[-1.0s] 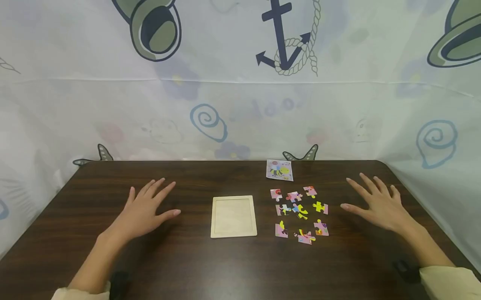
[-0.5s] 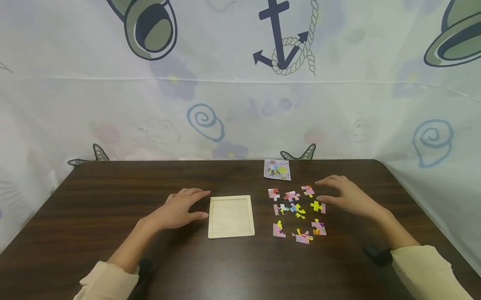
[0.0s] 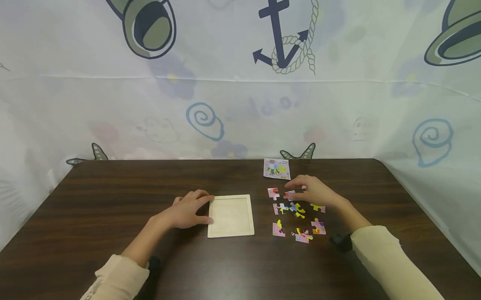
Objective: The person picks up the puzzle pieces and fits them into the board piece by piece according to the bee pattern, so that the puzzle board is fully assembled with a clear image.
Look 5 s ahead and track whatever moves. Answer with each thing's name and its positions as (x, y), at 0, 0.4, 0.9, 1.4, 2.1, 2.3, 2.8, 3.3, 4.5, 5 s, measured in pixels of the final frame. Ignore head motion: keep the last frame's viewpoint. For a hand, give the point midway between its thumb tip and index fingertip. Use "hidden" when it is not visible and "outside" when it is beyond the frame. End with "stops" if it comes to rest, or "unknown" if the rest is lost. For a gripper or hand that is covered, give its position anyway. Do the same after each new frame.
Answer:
pink corner puzzle piece with red flower: (274, 193) (274, 193) (273, 192) (274, 192) (274, 193) (274, 191) (252, 191) (230, 203) (226, 203) (225, 203)
right hand: (281, 193) (271, 192) (270, 194) (271, 194) (272, 195) (272, 193) (250, 192) (229, 204) (224, 205) (222, 204)

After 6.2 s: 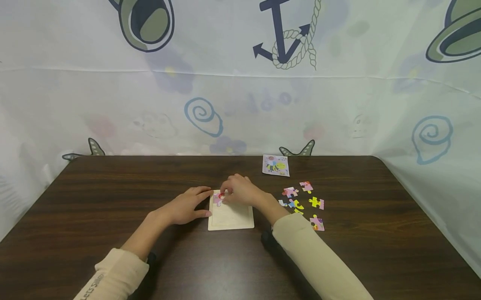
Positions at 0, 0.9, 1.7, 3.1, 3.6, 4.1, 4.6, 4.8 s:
right hand: (216, 199) (226, 191) (265, 183) (285, 191) stops

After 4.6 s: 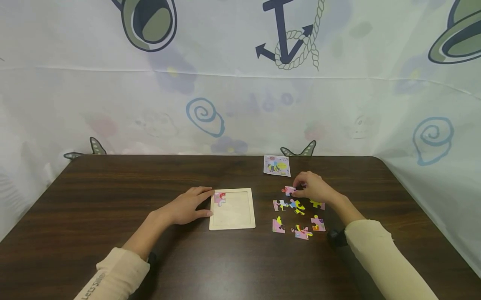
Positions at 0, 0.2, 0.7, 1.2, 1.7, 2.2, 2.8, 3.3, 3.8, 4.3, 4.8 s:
pink edge puzzle piece with red tab: (289, 190) (289, 189) (283, 186) (268, 187) (253, 191) (239, 194) (232, 196) stops
right hand: (287, 192) (286, 191) (281, 189) (266, 189) (251, 193) (238, 195) (228, 198) stops

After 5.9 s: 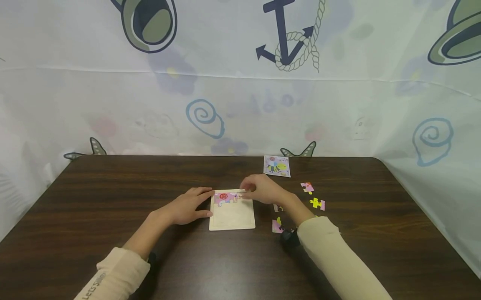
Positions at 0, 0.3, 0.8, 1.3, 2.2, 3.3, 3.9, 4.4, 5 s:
right hand: (235, 194) (240, 192) (256, 186) (276, 183) (305, 189) stops

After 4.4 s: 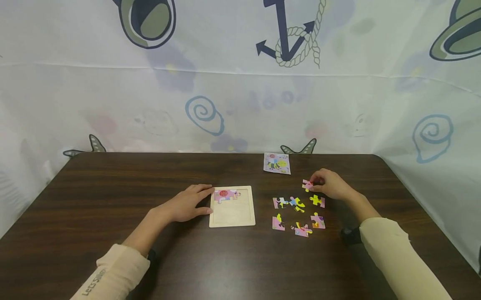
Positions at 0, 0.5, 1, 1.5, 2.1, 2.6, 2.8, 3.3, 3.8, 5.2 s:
pink corner puzzle piece with yellow tab: (307, 185) (308, 185) (309, 186) (305, 184) (288, 181) (268, 185) (258, 188) (246, 193) (241, 195) (241, 195)
right hand: (304, 186) (304, 187) (305, 187) (301, 185) (285, 183) (265, 187) (255, 190) (243, 194) (239, 195) (238, 195)

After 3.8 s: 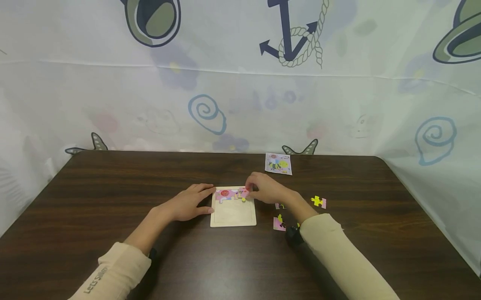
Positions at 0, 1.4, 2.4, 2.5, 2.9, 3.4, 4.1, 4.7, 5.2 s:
right hand: (240, 194) (239, 195) (243, 191) (244, 191) (247, 191) (258, 192) (273, 199) (275, 204) (276, 205)

